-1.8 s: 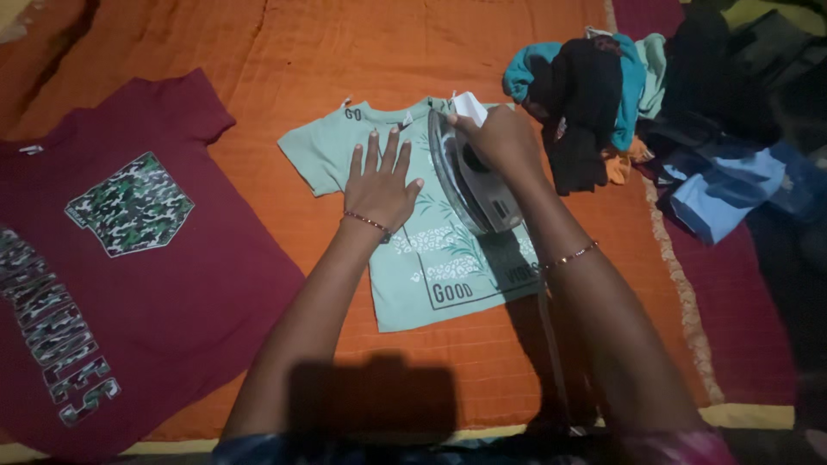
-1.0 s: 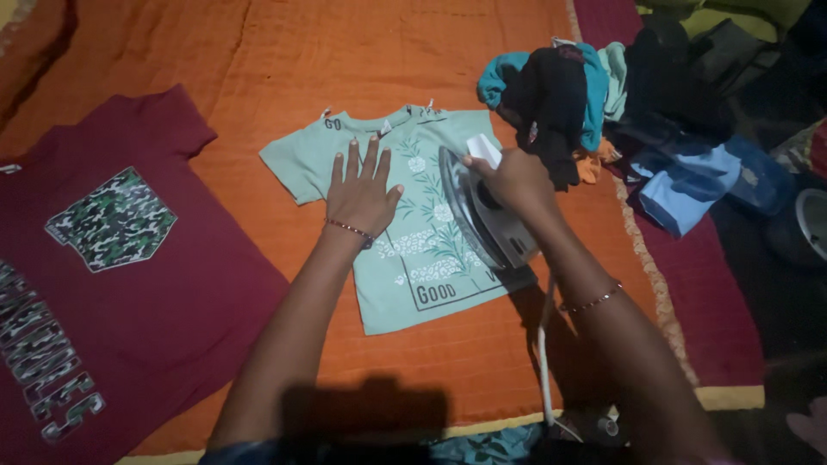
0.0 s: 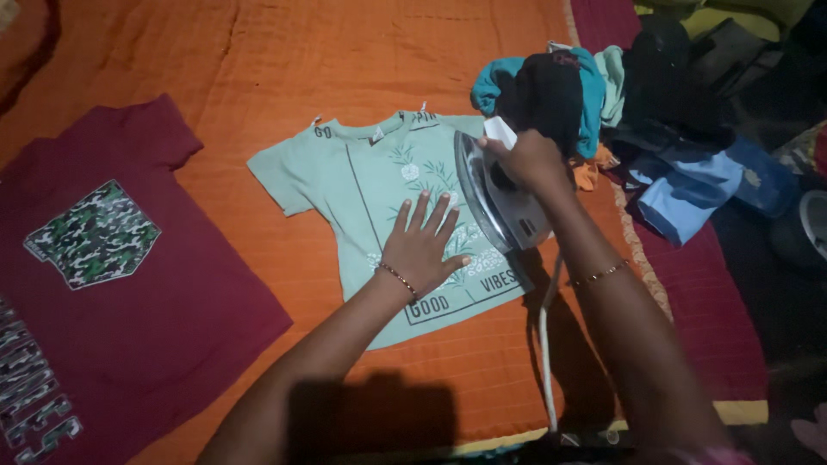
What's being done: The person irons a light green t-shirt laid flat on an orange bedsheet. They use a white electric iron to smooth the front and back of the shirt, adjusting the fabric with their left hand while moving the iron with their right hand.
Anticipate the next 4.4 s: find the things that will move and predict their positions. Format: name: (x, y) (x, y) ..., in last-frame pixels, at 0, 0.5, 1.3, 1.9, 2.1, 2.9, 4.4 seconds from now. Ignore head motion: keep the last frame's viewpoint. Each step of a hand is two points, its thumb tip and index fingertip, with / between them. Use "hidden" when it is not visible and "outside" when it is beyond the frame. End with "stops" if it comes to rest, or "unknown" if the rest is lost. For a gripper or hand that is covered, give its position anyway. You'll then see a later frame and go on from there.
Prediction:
white electric iron: (501, 194) (490, 161) (552, 250) (417, 263) (406, 247) (383, 221) (348, 213)
left hand: (471, 261)/(456, 207) (467, 262)/(454, 210) (380, 216)/(372, 187) (265, 190)/(260, 191) (259, 194)/(249, 191) (248, 185)/(243, 186) (235, 167)/(235, 171)
right hand: (481, 143)/(518, 155) (477, 107)/(508, 121) (537, 201)/(565, 234) (383, 227)/(426, 225) (365, 208)/(410, 208) (342, 187)/(383, 183) (303, 173)/(349, 171)

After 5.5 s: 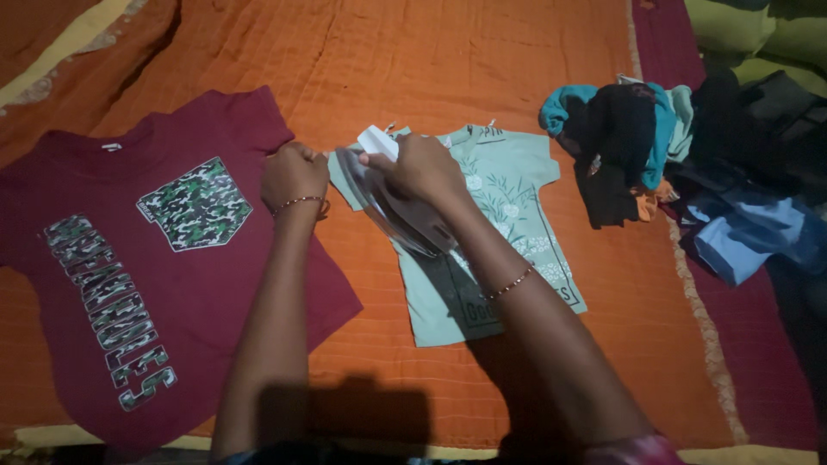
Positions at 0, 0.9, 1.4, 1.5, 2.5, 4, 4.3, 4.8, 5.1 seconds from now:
white electric iron: (394, 200) (401, 194) (439, 224) (444, 231) (442, 234) (468, 280) (492, 329) (537, 315) (509, 331)
left hand: (323, 153)/(315, 162) (322, 153)/(317, 164) (339, 167)/(324, 189) (349, 182)/(327, 200) (347, 209)/(325, 214) (340, 199)/(330, 204) (394, 223)/(377, 239) (403, 256)/(382, 273) (406, 268)/(389, 288)
right hand: (361, 159)/(399, 161) (372, 145)/(409, 155) (411, 178)/(447, 186) (415, 188)/(450, 194) (411, 200)/(444, 197) (436, 253)/(463, 250) (468, 317)/(484, 305) (513, 284)/(532, 283) (485, 327)/(498, 304)

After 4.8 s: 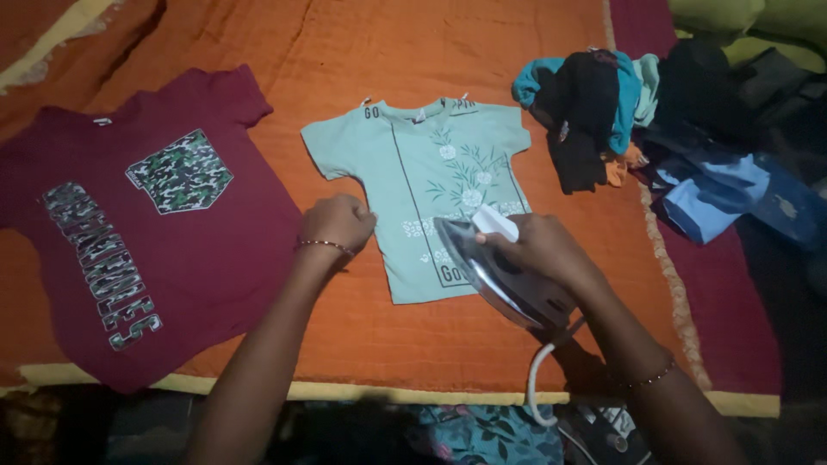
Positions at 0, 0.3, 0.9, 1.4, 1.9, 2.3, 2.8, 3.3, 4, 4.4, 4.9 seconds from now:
white electric iron: (504, 271) (474, 284) (457, 267) (457, 285) (524, 277) (481, 286) (453, 255) (514, 277) (514, 229) (485, 174) (475, 188)
left hand: (375, 218)/(357, 236) (378, 228)/(363, 248) (362, 229)/(358, 240) (363, 225)/(361, 233) (401, 306)/(398, 299) (391, 314)/(396, 305) (399, 311)/(395, 305) (449, 246)/(437, 222) (471, 278)/(453, 226) (474, 276)/(455, 227) (405, 153)/(388, 118)
right hand: (479, 241)/(501, 244) (450, 278)/(466, 261) (432, 259)/(445, 241) (441, 295)/(447, 267) (502, 267)/(519, 259) (466, 293)/(472, 264) (424, 254)/(439, 238) (490, 266)/(499, 253) (493, 196)/(523, 203) (460, 131)/(492, 138) (448, 149)/(477, 160)

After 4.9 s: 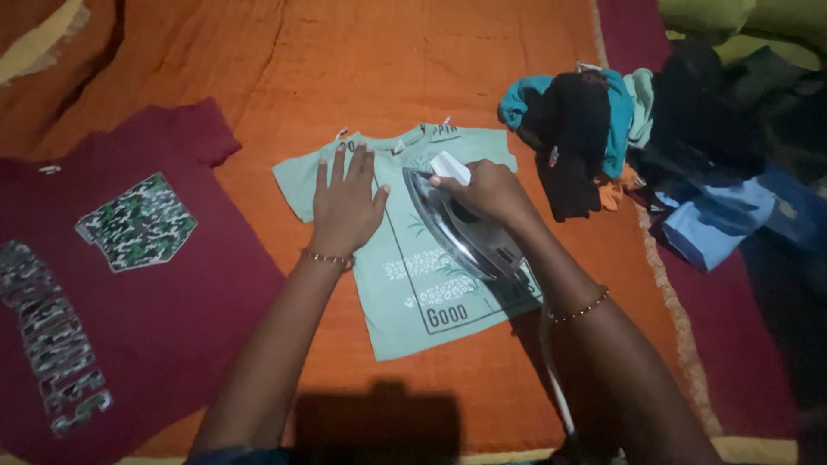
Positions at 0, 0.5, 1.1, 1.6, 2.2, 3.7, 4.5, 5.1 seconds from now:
white electric iron: (463, 222) (445, 196) (414, 194) (459, 222) (455, 181) (454, 183) (500, 261) (521, 290)
left hand: (386, 188)/(367, 150) (383, 190)/(364, 150) (364, 185)/(346, 137) (401, 191)/(385, 157) (409, 207)/(395, 165) (409, 207)/(395, 166) (438, 218)/(430, 182) (441, 239)/(436, 198)
right hand: (431, 183)/(464, 191) (414, 154)/(445, 160) (377, 150)/(416, 157) (432, 174)/(469, 190) (430, 127)/(468, 145) (433, 128)/(468, 150) (475, 224)/(508, 236) (497, 252)/(524, 268)

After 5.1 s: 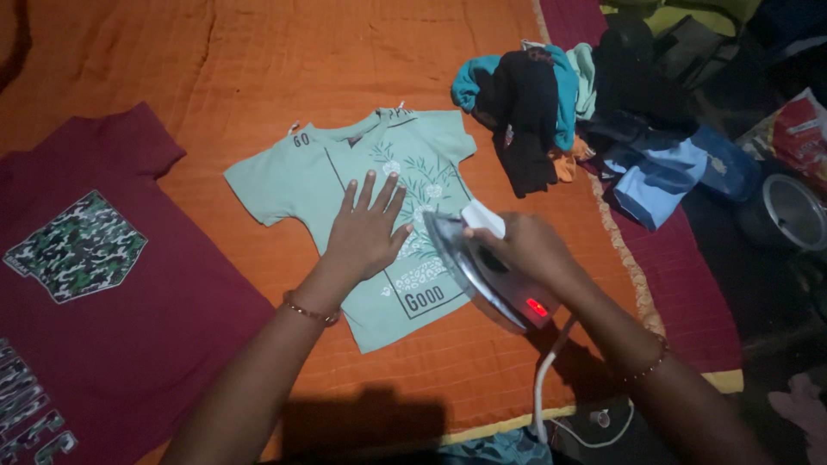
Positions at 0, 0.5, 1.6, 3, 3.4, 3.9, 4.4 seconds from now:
white electric iron: (492, 267) (464, 214) (471, 157) (472, 180) (451, 153) (451, 184) (438, 160)
left hand: (409, 226)/(400, 187) (409, 229)/(395, 181) (463, 306)/(460, 285) (413, 227)/(389, 177) stops
right hand: (466, 234)/(493, 246) (436, 167)/(472, 178) (451, 106)/(481, 116) (449, 141)/(472, 135) (427, 108)/(457, 112) (424, 143)/(456, 151) (412, 114)/(446, 126)

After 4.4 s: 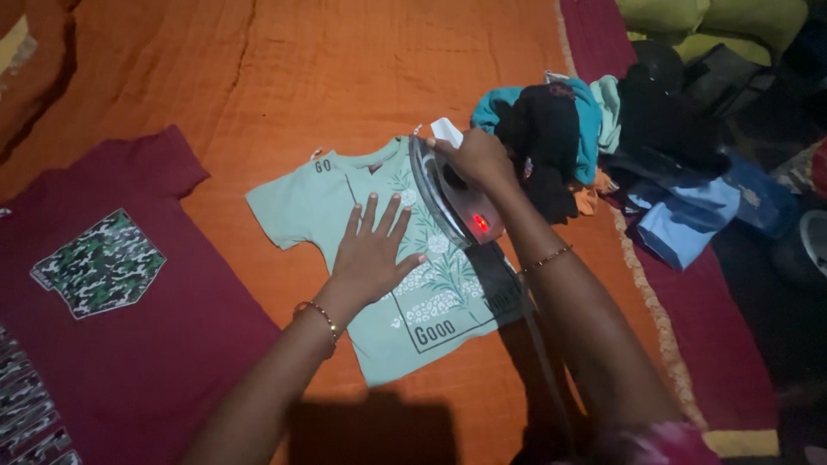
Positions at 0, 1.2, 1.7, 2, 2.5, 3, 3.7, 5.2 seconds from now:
white electric iron: (455, 190) (496, 177) (525, 220) (545, 251) (554, 244) (435, 275) (415, 286) (382, 266)
left hand: (425, 257)/(405, 206) (424, 259)/(406, 209) (423, 259)/(407, 207) (422, 260)/(405, 208) (395, 284)/(381, 233) (210, 195)/(205, 197) (280, 238)/(252, 249) (284, 245)/(258, 246)
right hand: (431, 144)/(464, 156) (481, 128)/(512, 141) (510, 169)/(539, 190) (524, 202)/(552, 216) (540, 198)/(565, 228) (402, 239)/(440, 244) (376, 255)/(414, 254) (346, 242)/(378, 231)

